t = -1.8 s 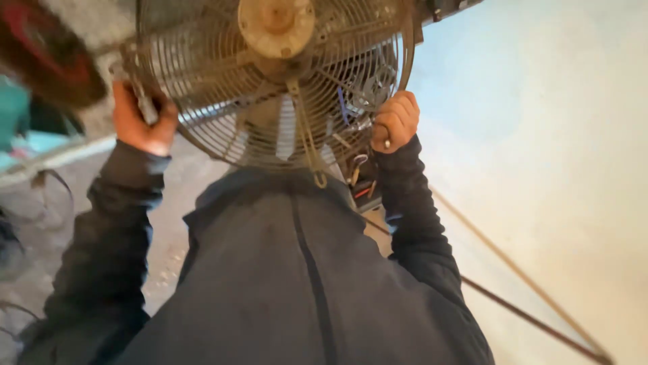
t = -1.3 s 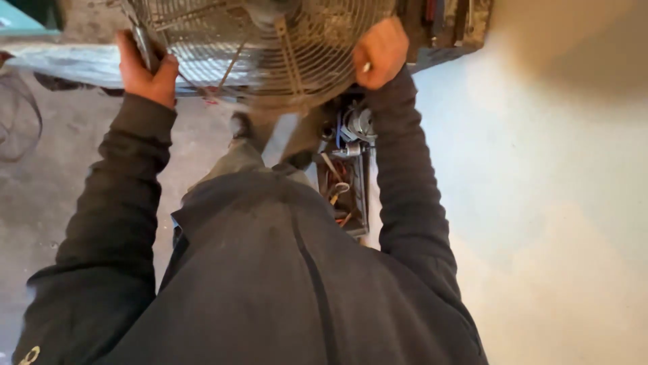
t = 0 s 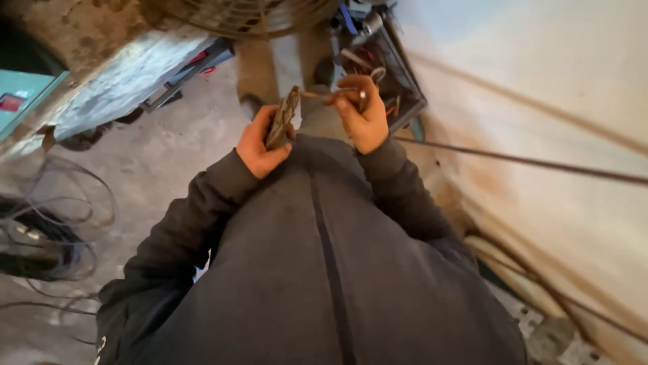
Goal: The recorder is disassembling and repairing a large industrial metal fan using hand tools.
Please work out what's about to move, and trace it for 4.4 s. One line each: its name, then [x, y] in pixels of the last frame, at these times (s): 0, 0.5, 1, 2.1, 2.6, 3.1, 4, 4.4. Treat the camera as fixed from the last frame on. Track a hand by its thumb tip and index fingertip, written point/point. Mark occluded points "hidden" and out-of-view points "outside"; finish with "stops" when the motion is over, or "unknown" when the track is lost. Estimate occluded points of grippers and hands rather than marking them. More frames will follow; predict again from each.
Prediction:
locking pliers: [283, 118] [275, 130] [277, 137] [275, 138] [276, 135] [277, 135] [288, 139] [272, 145]
small silver wrench: [362, 97] [342, 129] [328, 143] [336, 146] [339, 123] [339, 123] [342, 115] [308, 106]
small rusty bolt: [314, 96] [301, 111] [305, 121] [309, 126] [310, 124] hidden hidden hidden
left hand: [287, 147]/[287, 113] [275, 156]/[274, 122] [270, 160]/[267, 124] [266, 159]/[264, 118] [268, 156]/[268, 115] [270, 156]/[272, 116] [265, 169]/[270, 137] [255, 186]/[256, 172]
right hand: [340, 102]/[341, 83] [312, 119]/[316, 112] [308, 125]/[308, 122] [301, 136]/[319, 118] [319, 115]/[318, 128] [318, 121]/[318, 140] [323, 110]/[316, 118] [290, 99]/[285, 111]

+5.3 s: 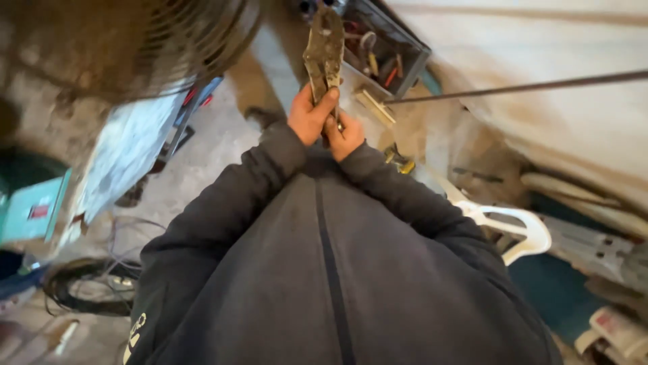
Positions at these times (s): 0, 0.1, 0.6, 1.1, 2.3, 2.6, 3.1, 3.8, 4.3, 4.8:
metal fan with wire guard and motor: [127, 41] [127, 41] [127, 41] [127, 41] [127, 41] [127, 41] outside outside outside outside
locking pliers: [324, 61] [342, 55] [373, 11] [357, 16] [275, 89] [210, 66] [223, 19] outside outside outside
small silver wrench: [339, 126] [353, 114] hidden hidden hidden hidden hidden hidden hidden [187, 12]
left hand: [335, 94]/[335, 83] [352, 82]/[350, 75] [377, 28]/[368, 28] [364, 16]/[360, 18] [295, 86]/[283, 81] [216, 70]/[175, 41] [236, 40]/outside outside outside outside
right hand: [327, 118]/[325, 125] [344, 104]/[342, 116] [378, 39]/[376, 54] [371, 22]/[372, 32] outside outside outside outside outside [175, 27]/[165, 26]

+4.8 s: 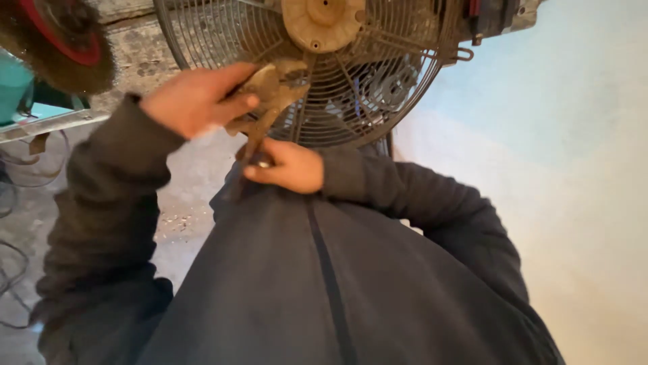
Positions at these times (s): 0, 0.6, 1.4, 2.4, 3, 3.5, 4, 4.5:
locking pliers: [265, 101] [255, 89] [252, 84] [256, 85] [260, 81] [257, 69] stops
small silver wrench: [263, 163] [233, 122] [232, 113] [238, 132] [249, 149] [252, 151] [256, 148] hidden
left hand: [253, 99]/[252, 77] [266, 72]/[259, 54] [265, 69]/[261, 56] [260, 67]/[248, 52] [264, 69]/[251, 57] [228, 99]/[229, 42] [198, 86]/[223, 35] [205, 77]/[212, 55]
right hand: [248, 172]/[240, 153] [213, 123]/[212, 120] [214, 104]/[215, 102] [219, 120]/[217, 117] [222, 110]/[223, 109] [230, 93]/[221, 101] [235, 85]/[225, 97] [237, 114]/[235, 85]

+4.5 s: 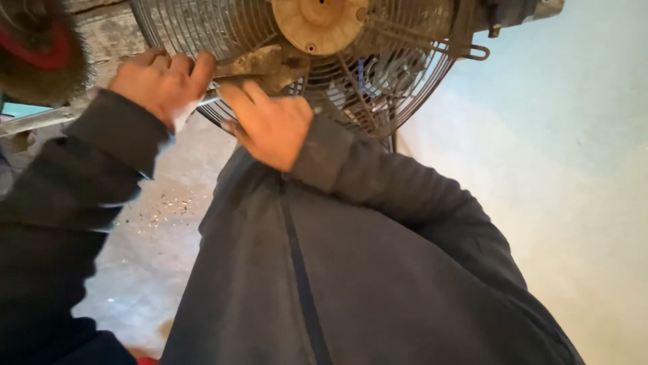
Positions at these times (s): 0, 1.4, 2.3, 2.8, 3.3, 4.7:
metal fan with wire guard and motor: [309, 43] [308, 64] [309, 44] [386, 87] outside outside
locking pliers: [243, 69] [243, 67] [220, 66] [268, 149] outside [146, 2]
left hand: [189, 80]/[196, 55] [182, 84]/[202, 54] [274, 161]/[269, 156] [362, 248]/[335, 235] [213, 111]/[211, 62] [204, 86]/outside
right hand: [224, 123]/[221, 92] [385, 151]/[402, 126] [375, 144]/[404, 117] [514, 155]/[554, 83] unknown

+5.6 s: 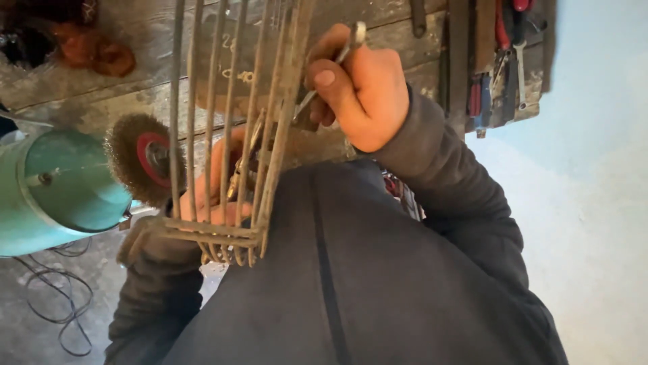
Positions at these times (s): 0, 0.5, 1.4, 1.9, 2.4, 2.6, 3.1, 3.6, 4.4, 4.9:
metal fan with wire guard and motor: [238, 106] [233, 101] [213, 89] [211, 84] [208, 82] [223, 84] [198, 93] [154, 120] [192, 147] [175, 137]
locking pliers: [246, 157] [242, 163] [215, 185] [226, 185] [239, 162] [255, 161] [206, 200] hidden hidden [180, 210]
small silver wrench: [332, 69] [322, 52] [283, 97] [275, 109] hidden hidden hidden hidden hidden [263, 123]
left hand: [251, 209]/[241, 140] [230, 207]/[234, 147] [227, 207]/[225, 147] [245, 206]/[232, 148] [235, 158]/[242, 115] [250, 165]/[249, 121] [51, 217]/[55, 110] [69, 158]/[134, 57] [130, 168]/[198, 81] [44, 167]/[153, 63]
right hand: [326, 59]/[322, 73] [302, 47]/[297, 52] [246, 93]/[256, 103] [232, 101]/[247, 102] outside/[250, 16] outside/[239, 6] outside/[237, 18] [226, 11]/[218, 39] [291, 113]/[277, 106] [300, 215]/[303, 201]

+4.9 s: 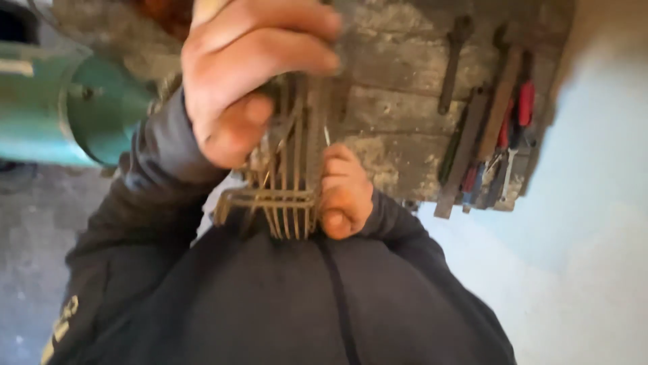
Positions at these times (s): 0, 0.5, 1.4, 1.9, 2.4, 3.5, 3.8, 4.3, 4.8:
metal fan with wire guard and motor: [283, 122] [308, 133] [359, 92] [354, 103] [339, 117] [233, 136] [226, 140] [221, 133] [217, 128]
locking pliers: [261, 177] [269, 152] [277, 128] hidden hidden hidden hidden hidden hidden
small silver wrench: [327, 137] hidden hidden hidden hidden hidden [294, 88] [285, 81] [307, 79]
left hand: [261, 108]/[327, 70] [275, 89]/[335, 62] [265, 145]/[252, 126] unknown
right hand: [333, 219]/[333, 210] [343, 220]/[328, 205] [384, 168]/[351, 163] [398, 181]/[339, 184] [508, 128]/[416, 151] [514, 185]/[476, 178] [523, 194]/[487, 185] [492, 218]/[460, 209] [467, 213]/[440, 205]

